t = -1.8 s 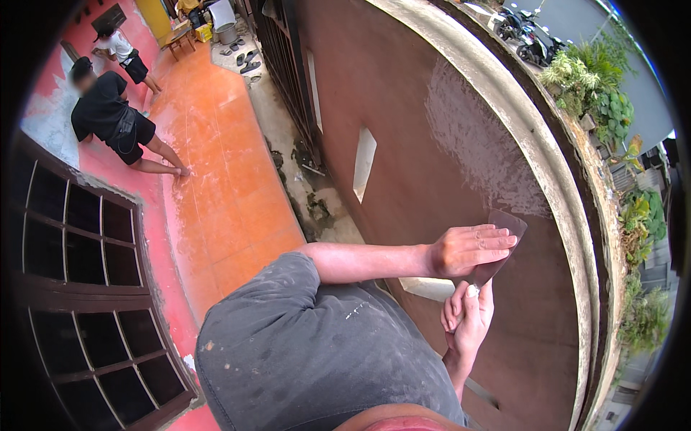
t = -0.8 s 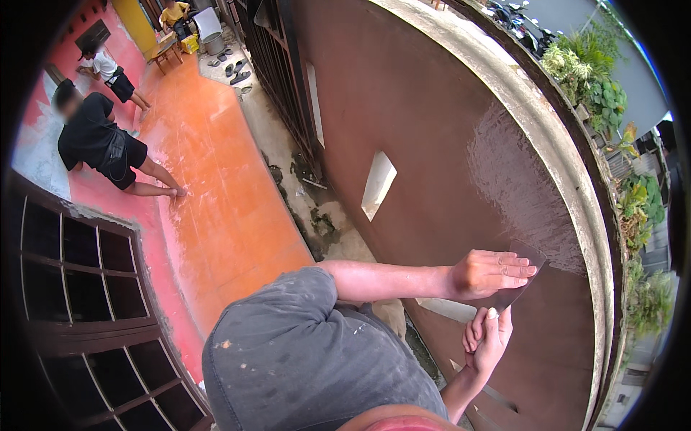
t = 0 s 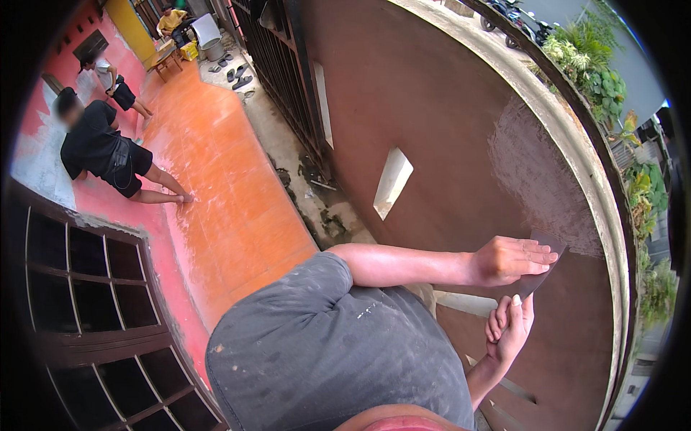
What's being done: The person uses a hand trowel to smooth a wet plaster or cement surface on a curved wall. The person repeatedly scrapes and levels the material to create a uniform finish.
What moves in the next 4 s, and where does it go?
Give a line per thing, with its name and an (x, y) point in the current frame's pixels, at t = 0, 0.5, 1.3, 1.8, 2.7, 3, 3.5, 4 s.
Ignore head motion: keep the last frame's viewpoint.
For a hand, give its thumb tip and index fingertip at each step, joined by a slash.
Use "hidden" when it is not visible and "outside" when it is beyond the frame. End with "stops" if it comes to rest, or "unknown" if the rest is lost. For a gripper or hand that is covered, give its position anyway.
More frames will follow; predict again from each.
metal scraper with wooden handle: (531, 276) (529, 278) (528, 288) (529, 289) (515, 277) (520, 267) (515, 268) (514, 261)
left hand: (532, 270)/(544, 267) (531, 273)/(544, 271) (533, 281)/(543, 281) (508, 273)/(517, 276) (533, 254)/(535, 274) (535, 241)/(540, 260) stops
right hand: (518, 296)/(518, 277) (518, 298)/(520, 277) (517, 306)/(518, 284) (517, 308)/(518, 285) (504, 299)/(497, 302) (510, 290)/(500, 300) (511, 284)/(494, 299) (508, 281)/(493, 297)

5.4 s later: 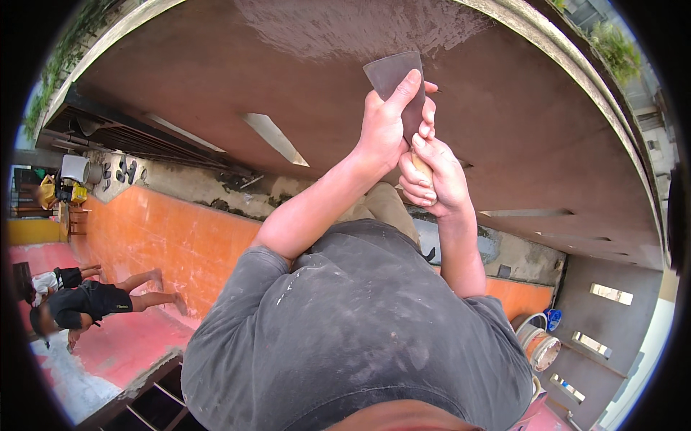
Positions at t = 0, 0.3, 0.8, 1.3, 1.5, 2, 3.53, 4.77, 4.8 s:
metal scraper with wooden handle: (409, 114) (404, 110) (396, 107) (381, 101) (372, 96) (366, 110) (400, 120) (445, 140) (446, 138)
left hand: (410, 71)/(428, 90) (403, 72)/(421, 89) (389, 61)/(408, 78) (377, 58)/(397, 76) (369, 61)/(391, 78) (362, 66)/(380, 85) (414, 85)/(423, 97) (444, 94)/(458, 124) (444, 92)/(457, 122)
right hand: (421, 135)/(416, 147) (417, 135)/(414, 151) (408, 126)/(403, 141) (394, 122)/(390, 143) (389, 125)/(385, 146) (372, 126)/(370, 144) (401, 143)/(397, 163) (428, 159)/(419, 153) (427, 159)/(419, 155)

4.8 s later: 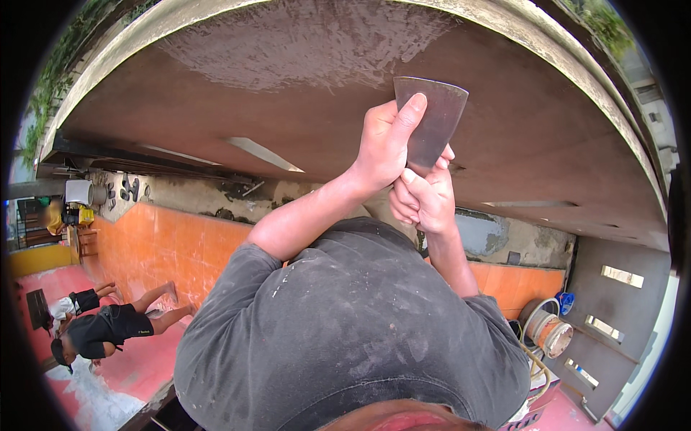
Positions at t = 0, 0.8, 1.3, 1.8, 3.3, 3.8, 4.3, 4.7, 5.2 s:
metal scraper with wooden handle: (425, 145) (427, 134) (427, 135) (426, 137) (440, 134) (432, 135) stops
left hand: (417, 97)/(437, 127) (420, 71)/(438, 102) (426, 64)/(441, 100) (428, 64)/(446, 96) (499, 177)/(467, 151) (491, 168)/(456, 149) (479, 159)/(462, 150) (405, 98)/(421, 108) (414, 73)/(437, 98)
right hand: (407, 170)/(399, 165) (403, 156)/(405, 169) (403, 151)/(405, 169) (406, 150)/(404, 159) (433, 167)/(442, 197) (420, 163)/(428, 197) (423, 162)/(428, 186) (426, 157)/(414, 151) (426, 157)/(421, 167)

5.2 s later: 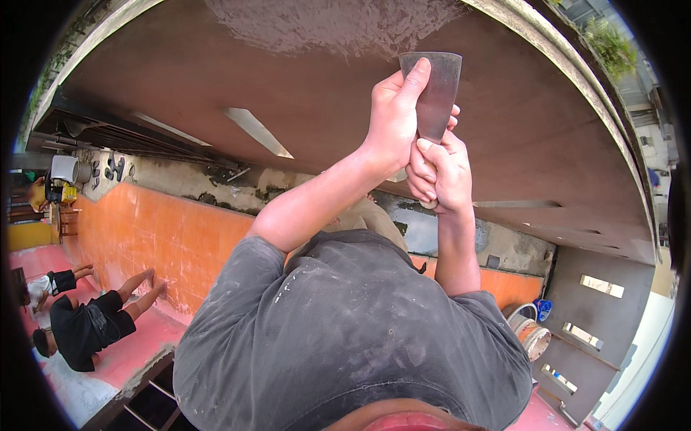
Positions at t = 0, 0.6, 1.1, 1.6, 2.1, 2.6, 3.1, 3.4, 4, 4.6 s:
metal scraper with wooden handle: (431, 119) (431, 119) (428, 115) (427, 121) (424, 115) (422, 109) (419, 93) (421, 110) (398, 75) (452, 194)
left hand: (420, 60)/(437, 86) (422, 64)/(437, 90) (419, 55)/(434, 81) (422, 62)/(434, 86) (415, 51)/(428, 76) (417, 51)/(430, 77) (405, 37)/(424, 63) (410, 46)/(422, 71) (366, 11)/(395, 38) (442, 181)/(452, 173)
right hand: (423, 139)/(418, 147) (420, 140)/(417, 150) (418, 133)/(415, 142) (417, 138)/(415, 148) (413, 129)/(411, 140) (414, 130)/(412, 140) (412, 119)/(408, 128) (413, 128)/(410, 135) (395, 105)/(394, 110) (449, 206)/(439, 203)

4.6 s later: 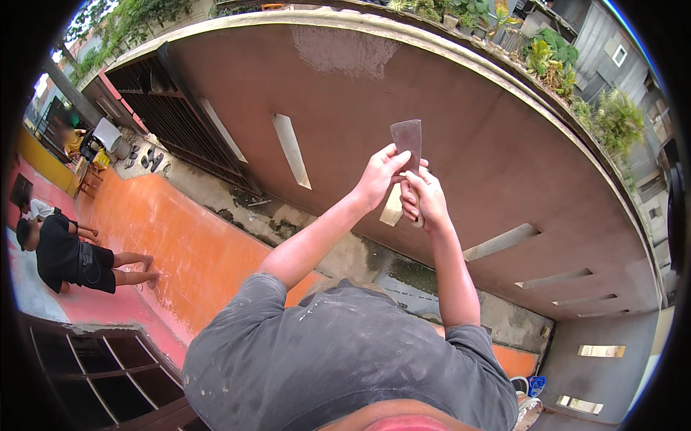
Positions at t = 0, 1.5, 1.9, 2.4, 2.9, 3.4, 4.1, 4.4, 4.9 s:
metal scraper with wooden handle: (411, 165) (333, 86) (358, 122) (356, 124) (347, 147) (372, 138) (392, 123) (387, 112) (403, 117)
left hand: (403, 153)/(412, 152) (328, 146)/(334, 142) (331, 147)/(335, 142) (341, 154)/(350, 142) (333, 181)/(341, 171) (354, 164)/(358, 165) (392, 98)/(404, 101) (377, 81)/(391, 86) (393, 92)/(408, 104)
right hand: (409, 173)/(403, 172) (331, 89)/(324, 82) (357, 129)/(351, 117) (355, 131)/(347, 132) (338, 146)/(338, 144) (371, 133)/(368, 132) (396, 120)/(394, 111) (394, 127)/(396, 102) (406, 130)/(397, 129)

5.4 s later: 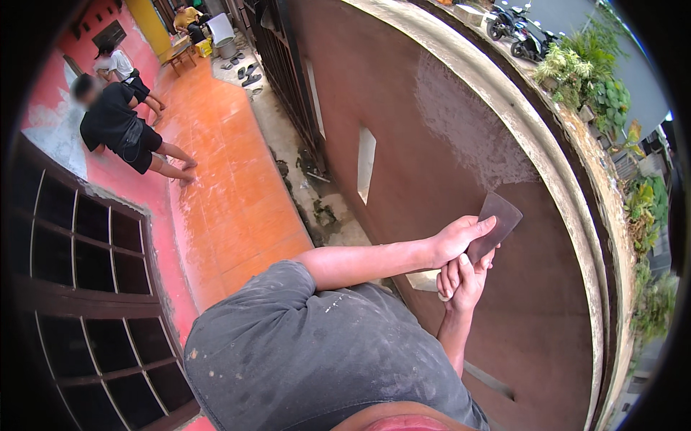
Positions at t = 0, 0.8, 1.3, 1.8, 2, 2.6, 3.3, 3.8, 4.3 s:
metal scraper with wooden handle: (482, 242) (481, 240) (483, 230) (479, 233) (480, 232) (475, 233) (472, 236) (474, 229) (486, 216)
left hand: (492, 214)/(492, 246) (494, 209)/(488, 245) (494, 201)/(489, 238) (495, 202)/(492, 233) (493, 201)/(492, 230) (490, 201)/(485, 230) (498, 202)/(485, 230) (499, 195)/(487, 224) (507, 187)/(497, 215)
right hand: (465, 256)/(464, 259) (461, 251)/(459, 259) (461, 242)/(460, 251) (462, 242)/(467, 238) (462, 241)/(463, 243) (457, 240)/(451, 246) (456, 237)/(439, 255) (455, 233)/(442, 246) (466, 225)/(455, 237)

